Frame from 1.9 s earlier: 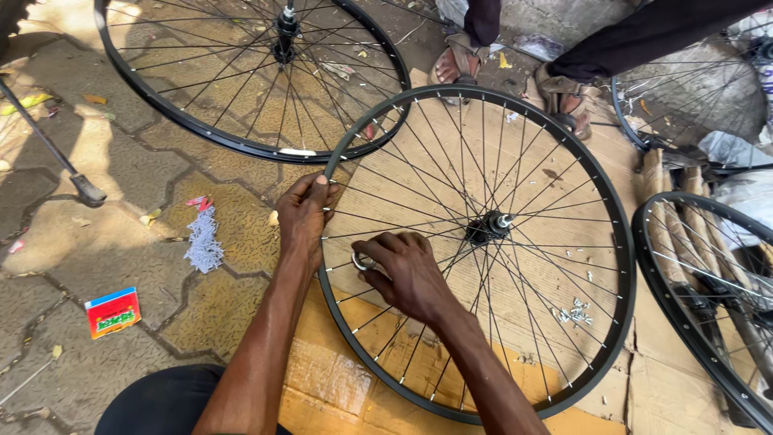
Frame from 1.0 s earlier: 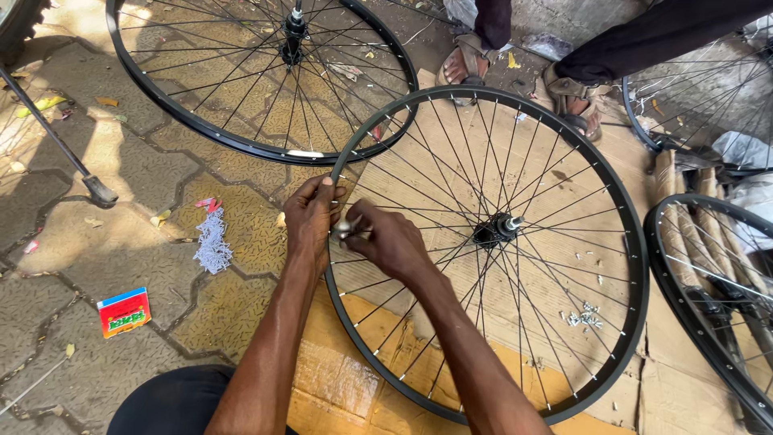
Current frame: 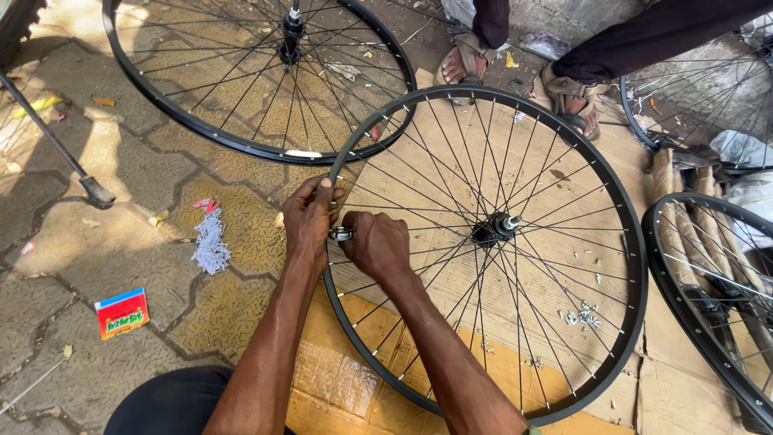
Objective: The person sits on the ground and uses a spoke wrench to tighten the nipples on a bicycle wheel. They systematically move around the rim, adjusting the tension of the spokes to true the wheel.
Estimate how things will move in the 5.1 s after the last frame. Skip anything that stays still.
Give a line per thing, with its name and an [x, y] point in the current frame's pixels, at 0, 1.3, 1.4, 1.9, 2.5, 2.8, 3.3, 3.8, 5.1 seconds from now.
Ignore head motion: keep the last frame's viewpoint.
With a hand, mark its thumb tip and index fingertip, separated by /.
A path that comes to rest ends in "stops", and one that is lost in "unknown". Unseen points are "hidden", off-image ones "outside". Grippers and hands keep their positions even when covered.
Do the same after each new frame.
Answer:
round metal spoke wrench: [342, 233] [341, 233] [340, 233] [341, 234] [352, 233] [353, 266] [343, 264] stops
right hand: [349, 241]/[349, 230] [352, 250]/[357, 236] [336, 249]/[351, 232] [328, 247]/[331, 222] [350, 247]/[350, 231] [354, 282]/[352, 257] [335, 280]/[347, 262] [338, 271]/[351, 255] [347, 268]/[353, 252]

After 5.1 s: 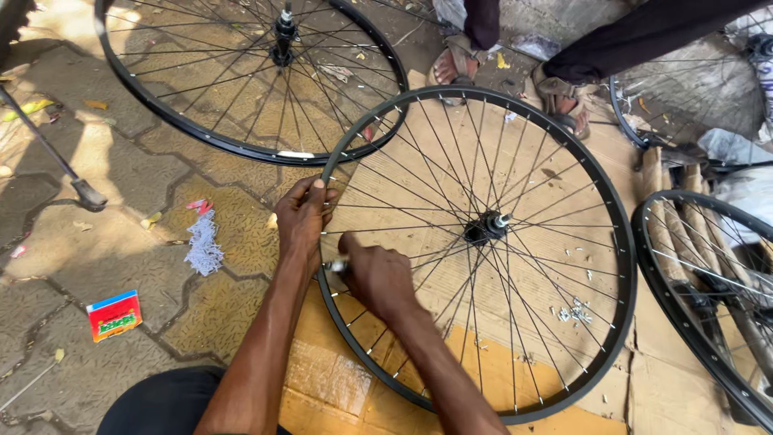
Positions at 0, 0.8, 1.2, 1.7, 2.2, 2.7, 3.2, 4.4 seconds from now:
round metal spoke wrench: [338, 265] [336, 260] [337, 263] [335, 232] [336, 207] [333, 205] [329, 209] [329, 209]
left hand: [323, 183]/[328, 179] [321, 180]/[329, 178] [320, 181]/[328, 179] [321, 178]/[333, 179] [315, 184]/[319, 195] [312, 182]/[315, 200] stops
right hand: [341, 267]/[347, 250] [334, 267]/[350, 266] [339, 284]/[338, 258] [333, 239]/[342, 229] [346, 209]/[350, 198] [334, 215]/[355, 194] [326, 207]/[339, 206] [329, 201]/[341, 209]

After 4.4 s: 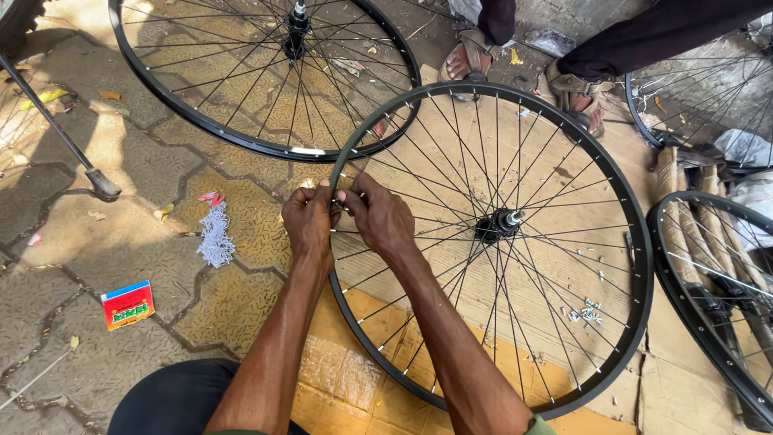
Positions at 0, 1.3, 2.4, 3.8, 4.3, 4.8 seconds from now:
round metal spoke wrench: [341, 204] [349, 232] [343, 231] [347, 229] stops
right hand: [341, 196]/[352, 204] [349, 244]/[355, 235] [354, 237]/[350, 226] [346, 244]/[355, 232] [342, 242]/[353, 221] [344, 229]/[359, 227]

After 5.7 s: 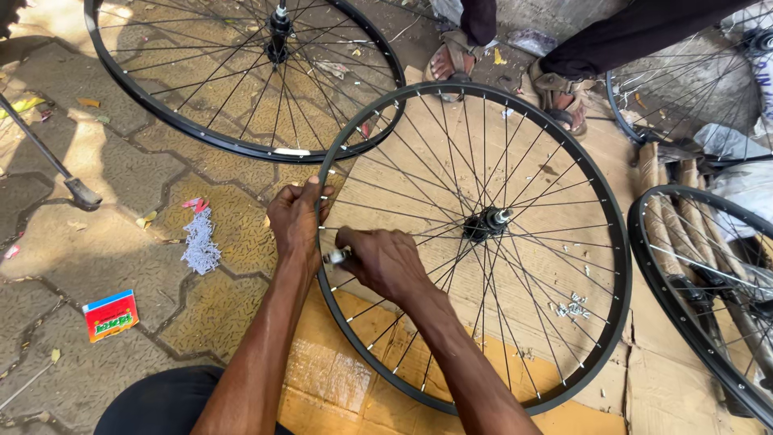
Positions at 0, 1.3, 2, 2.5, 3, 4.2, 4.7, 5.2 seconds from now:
right hand: [336, 261]/[343, 249] [330, 264]/[342, 242] [327, 275]/[333, 261] [337, 272]/[351, 245] [334, 261]/[341, 240] [325, 263]/[344, 247] [333, 274]/[334, 244] [330, 269]/[342, 259]

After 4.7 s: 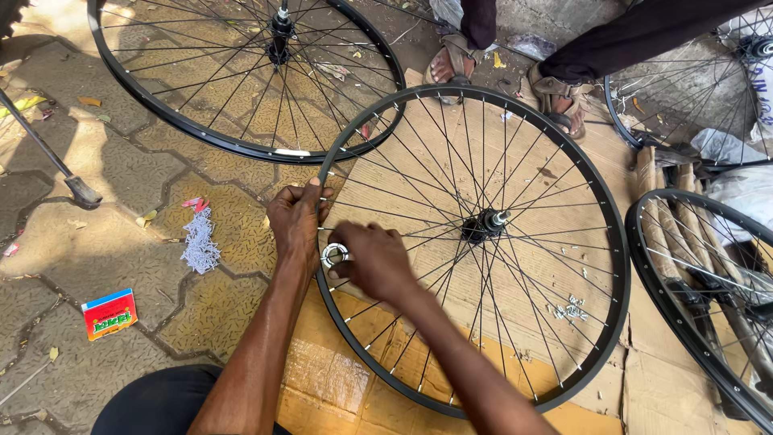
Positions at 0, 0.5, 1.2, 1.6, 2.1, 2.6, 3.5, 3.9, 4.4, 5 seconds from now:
round metal spoke wrench: [335, 255] [330, 252] [334, 253] [329, 257] [333, 252] [348, 243] [340, 240] [343, 237] [336, 228] [333, 224]
left hand: [315, 179]/[313, 193] [313, 179]/[311, 193] [315, 179]/[313, 192] [315, 180]/[314, 193] [317, 178]/[315, 192] [316, 177]/[316, 190] [321, 182]/[328, 181] [317, 193]/[326, 180] [305, 230]/[321, 230] [300, 224]/[318, 228]
right hand: [334, 272]/[335, 243] [330, 267]/[343, 258] [329, 266]/[336, 255] [349, 245]/[340, 244] [336, 251]/[343, 246] [342, 263]/[353, 236] [335, 247]/[340, 241] [340, 264]/[339, 233] [337, 248]/[348, 236] [328, 230]/[334, 225]

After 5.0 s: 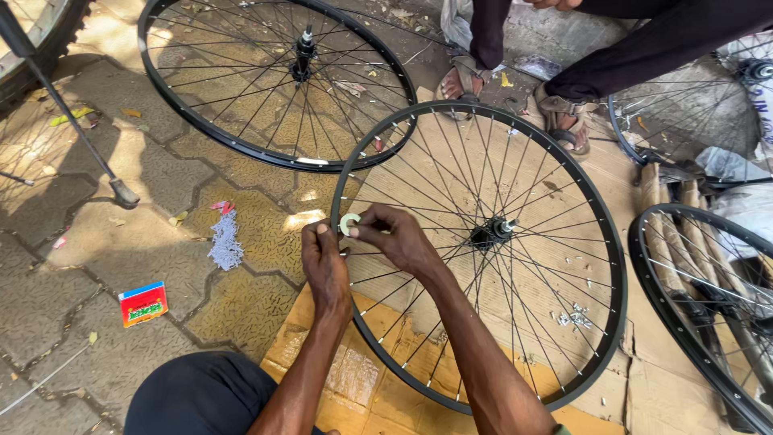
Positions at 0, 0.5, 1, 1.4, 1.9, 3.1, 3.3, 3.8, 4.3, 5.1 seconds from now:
round metal spoke wrench: [350, 225] [349, 225] [347, 225] [350, 230] [347, 234] [374, 229] [349, 252] stops
right hand: [346, 230]/[351, 226] [346, 236]/[355, 226] [341, 233]/[354, 229] [343, 241]/[349, 226] [352, 248]/[357, 238] [373, 244]/[374, 217] [356, 259]/[353, 244] [350, 270]/[356, 248] [357, 264]/[360, 258] [354, 269]/[359, 262]

